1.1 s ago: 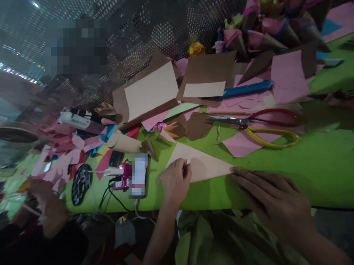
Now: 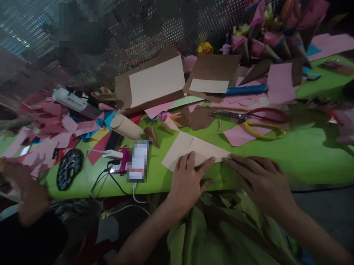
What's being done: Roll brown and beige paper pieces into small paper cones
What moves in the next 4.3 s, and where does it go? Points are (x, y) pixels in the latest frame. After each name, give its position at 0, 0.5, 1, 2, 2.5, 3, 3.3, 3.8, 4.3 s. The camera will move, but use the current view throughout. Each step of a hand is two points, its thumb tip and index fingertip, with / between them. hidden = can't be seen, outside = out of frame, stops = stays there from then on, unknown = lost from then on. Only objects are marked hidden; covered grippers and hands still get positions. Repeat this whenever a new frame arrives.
beige paper sheet: (192, 150) (189, 149) (189, 148) (191, 153) (191, 153) (196, 160) (193, 160) (199, 170) (207, 174)
left hand: (207, 176)/(210, 156) (212, 182)/(212, 159) (213, 179)/(213, 159) (186, 189)/(184, 169) (180, 187)/(181, 170) (193, 190)/(189, 169) (204, 196)/(200, 173) (198, 196)/(195, 183) (192, 171)/(205, 162)
right hand: (240, 170)/(224, 156) (231, 174)/(219, 159) (231, 175)/(220, 161) (230, 178)/(221, 163) (235, 179)/(229, 160) (235, 194)/(221, 192) (209, 221)/(201, 208) (217, 178)/(205, 167) (227, 200)/(212, 177)

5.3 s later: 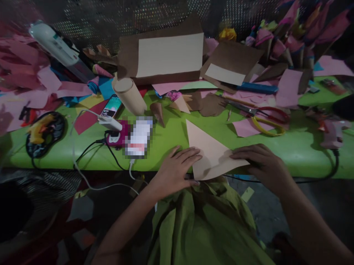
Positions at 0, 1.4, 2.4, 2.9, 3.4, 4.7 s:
beige paper sheet: (210, 155) (207, 143) (209, 142) (206, 142) (203, 142) (218, 97)
left hand: (200, 186)/(203, 158) (192, 152)/(191, 153) (212, 175)/(212, 155) (200, 173)/(204, 153) (197, 172)/(200, 152) unknown
right hand: (244, 161)/(231, 159) (231, 149)/(239, 156) (220, 170)/(210, 157) (237, 168)/(229, 156) (229, 151)/(231, 138) (264, 78)/(237, 73)

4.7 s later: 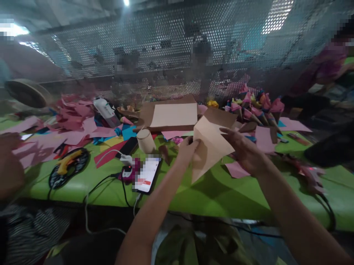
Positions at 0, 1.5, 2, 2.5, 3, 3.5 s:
beige paper sheet: (210, 146) (206, 153) (207, 159) (215, 180) (210, 186) (207, 177)
right hand: (234, 138)/(221, 131) (216, 154)/(215, 147) (216, 160)/(216, 158) unknown

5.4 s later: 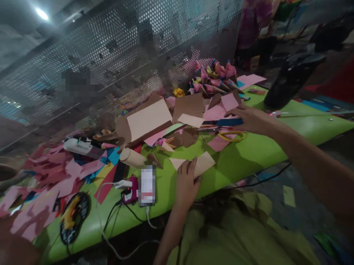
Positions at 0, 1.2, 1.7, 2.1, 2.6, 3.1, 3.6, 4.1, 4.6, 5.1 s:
blue utility knife: hidden (241, 159) (241, 160) (242, 160) (241, 161) (241, 162) (240, 164) (238, 166) (234, 174) (245, 162)
left hand: (198, 176)/(196, 158) (197, 172)/(199, 162) (194, 175)/(204, 163) (207, 180)/(208, 164) (208, 181)/(205, 162) (210, 181)/(207, 164) stops

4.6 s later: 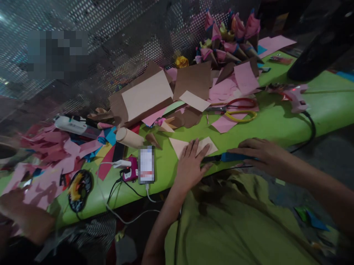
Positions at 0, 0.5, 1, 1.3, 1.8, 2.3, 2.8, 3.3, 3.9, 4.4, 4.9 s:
beige paper sheet: (193, 148) (192, 148) (193, 148) (193, 148) (193, 148) (195, 150) (196, 150) (195, 150) (184, 151) (183, 129) (183, 121)
blue utility knife: (237, 157) (251, 144) (239, 151) (234, 154) (226, 159) (225, 159) (216, 165) (211, 175) (218, 100) (217, 88) (217, 88)
right hand: (243, 156)/(227, 152) (259, 147)/(243, 138) (247, 151)/(231, 146) (241, 155)/(226, 150) (233, 161)/(218, 154) (232, 161)/(218, 156) (220, 168)/(208, 161) (215, 175)/(201, 171) (223, 100)/(215, 96) (190, 102)/(188, 102) (217, 75)/(214, 68)

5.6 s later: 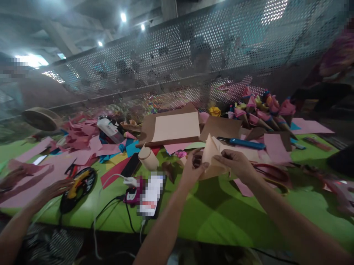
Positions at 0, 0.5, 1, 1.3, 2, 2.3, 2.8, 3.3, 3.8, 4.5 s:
beige paper sheet: (212, 157) (213, 158) (207, 156) (210, 167) (221, 211) (220, 211) (216, 200) stops
left hand: (210, 163)/(201, 149) (206, 161)/(206, 155) (198, 156)/(195, 155) (200, 166)/(192, 152) (199, 223)/(210, 215) outside/(212, 222) (198, 209)/(196, 214) (197, 210)/(197, 207) stops
right hand: (212, 156)/(224, 162) (217, 151)/(223, 158) (216, 154)/(220, 156) (225, 163)/(219, 161) (248, 213)/(228, 203) (246, 216)/(231, 212) (228, 198)/(245, 209) (227, 196)/(235, 202) (228, 197)/(235, 204) (228, 195)/(229, 190)

